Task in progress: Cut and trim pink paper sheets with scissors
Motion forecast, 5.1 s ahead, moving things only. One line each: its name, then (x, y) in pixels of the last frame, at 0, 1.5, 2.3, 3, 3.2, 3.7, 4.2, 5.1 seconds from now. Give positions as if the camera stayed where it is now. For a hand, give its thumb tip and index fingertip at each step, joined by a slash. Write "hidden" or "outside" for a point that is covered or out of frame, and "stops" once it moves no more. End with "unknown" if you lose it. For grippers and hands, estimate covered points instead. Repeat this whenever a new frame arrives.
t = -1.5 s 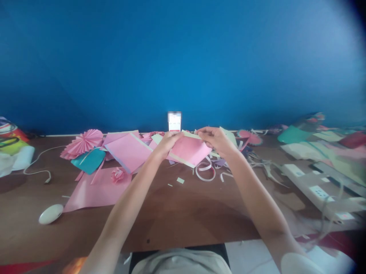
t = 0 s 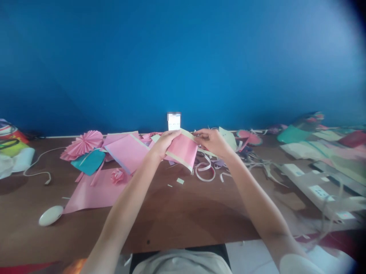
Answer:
pink paper sheet with pale green border: (182, 151) (182, 152) (185, 159) (186, 163) (187, 163) (189, 165) (190, 165) (192, 156)
left hand: (182, 131)/(183, 135) (175, 133)/(177, 133) (190, 147)/(195, 140) (189, 147)/(195, 144) (188, 148)/(195, 144) (187, 150)/(194, 148) (188, 150)/(192, 150) (190, 145)/(197, 141)
right hand: (194, 139)/(192, 137) (196, 145)/(193, 146) (194, 144)/(191, 140) (196, 145)/(193, 142) (196, 145)/(194, 143) (195, 147)/(193, 146) (195, 148)/(193, 147) (204, 129)/(203, 128)

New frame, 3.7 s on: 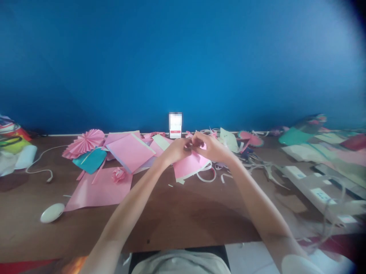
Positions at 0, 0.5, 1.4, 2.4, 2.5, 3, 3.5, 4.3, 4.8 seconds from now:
pink paper sheet with pale green border: (190, 165) (191, 165) (193, 156) (201, 154) (201, 155) (201, 156) stops
left hand: (189, 150)/(195, 148) (189, 150)/(194, 150) (192, 145)/(199, 142) (195, 140)/(195, 142) (196, 140)/(196, 142) (197, 142)/(197, 143) (197, 142)/(197, 145) (195, 143)/(195, 144) (195, 144)/(197, 146)
right hand: (196, 148)/(195, 146) (197, 149)/(194, 147) (206, 130)/(205, 128) (208, 133)/(210, 126) (208, 134)/(210, 126) (208, 135)/(208, 128) stops

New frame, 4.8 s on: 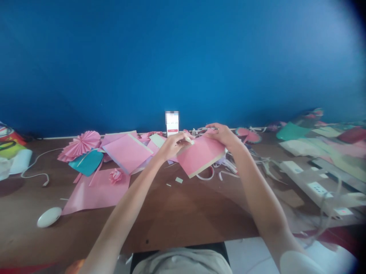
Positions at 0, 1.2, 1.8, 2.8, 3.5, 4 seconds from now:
pink paper sheet with pale green border: (200, 155) (198, 151) (191, 155) (190, 159) stops
left hand: (191, 142)/(193, 144) (194, 147)/(195, 141) (190, 142)/(190, 139) (189, 149)/(193, 142) (189, 152)/(190, 147) (191, 147)/(191, 150)
right hand: (205, 134)/(206, 128) (206, 130)/(204, 122) (192, 142)/(190, 136) (192, 140)/(192, 142) stops

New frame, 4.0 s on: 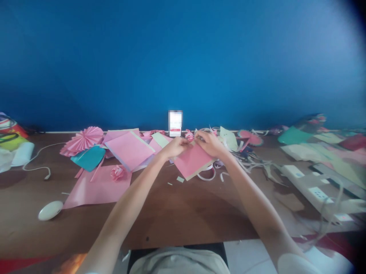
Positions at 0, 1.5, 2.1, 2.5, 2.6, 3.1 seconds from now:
right hand: (197, 139)/(196, 142) (195, 140)/(198, 141) (195, 141)/(198, 127) (198, 141)/(199, 128) (198, 141)/(198, 128) (197, 143)/(194, 131)

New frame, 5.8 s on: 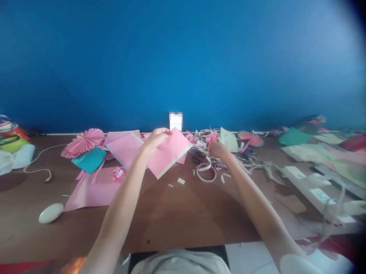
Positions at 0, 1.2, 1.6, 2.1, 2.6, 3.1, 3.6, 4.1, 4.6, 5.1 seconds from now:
pink paper sheet with pale green border: (169, 153) (176, 156) (180, 161) (181, 159) (181, 160) (181, 160) (181, 159) (182, 159) (183, 158) (179, 160)
pale green paper strip: hidden (201, 135) (193, 140) (191, 143) (191, 143) (191, 143) (191, 143) (191, 143) (190, 141) (189, 144)
left hand: (168, 137)/(172, 134) (184, 144)/(182, 142) (188, 150)/(188, 147) (190, 149)/(187, 146) (190, 147)/(188, 147) (190, 146)/(188, 147) (190, 146)/(188, 147) (190, 146)/(187, 147) (188, 145)/(184, 145) (191, 147)/(188, 150)
right hand: (209, 153)/(208, 150) (207, 136)/(209, 145) (199, 139)/(201, 144) (196, 141)/(198, 145) (196, 141)/(199, 146) (196, 141)/(199, 145) (196, 141)/(199, 147) (197, 141)/(198, 144) (196, 143)/(195, 134) (193, 146)/(192, 139)

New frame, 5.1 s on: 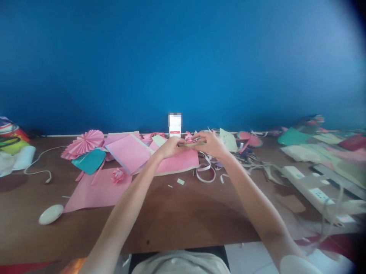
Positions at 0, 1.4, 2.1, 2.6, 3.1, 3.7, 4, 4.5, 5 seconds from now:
pink paper sheet with pale green border: (178, 161) (173, 160) (177, 162) (170, 148) (177, 158) (171, 156) (170, 157) (174, 152) (178, 152)
pale green paper strip: (188, 145) (184, 141) (189, 141) (167, 126) (187, 139) (173, 134) (169, 132) (176, 128) (179, 128)
black-handled scissors: hidden hidden hidden (198, 158) (197, 158) (197, 157) (196, 154) (199, 138) (196, 140)
left hand: (191, 148)/(187, 151) (185, 142)/(182, 147) (188, 144)/(186, 148) (169, 131)/(169, 133) (188, 140)/(185, 145) (171, 136)/(169, 134) (173, 135)/(174, 132) (174, 137)/(179, 133) (180, 133)/(180, 131)
right hand: (192, 147)/(192, 140) (192, 140)/(192, 144) (196, 137)/(198, 143) (237, 119)/(236, 121) (196, 138)/(195, 139) (198, 159)/(196, 153) (200, 157)/(194, 152) (203, 146)/(197, 138) (197, 146)/(194, 139)

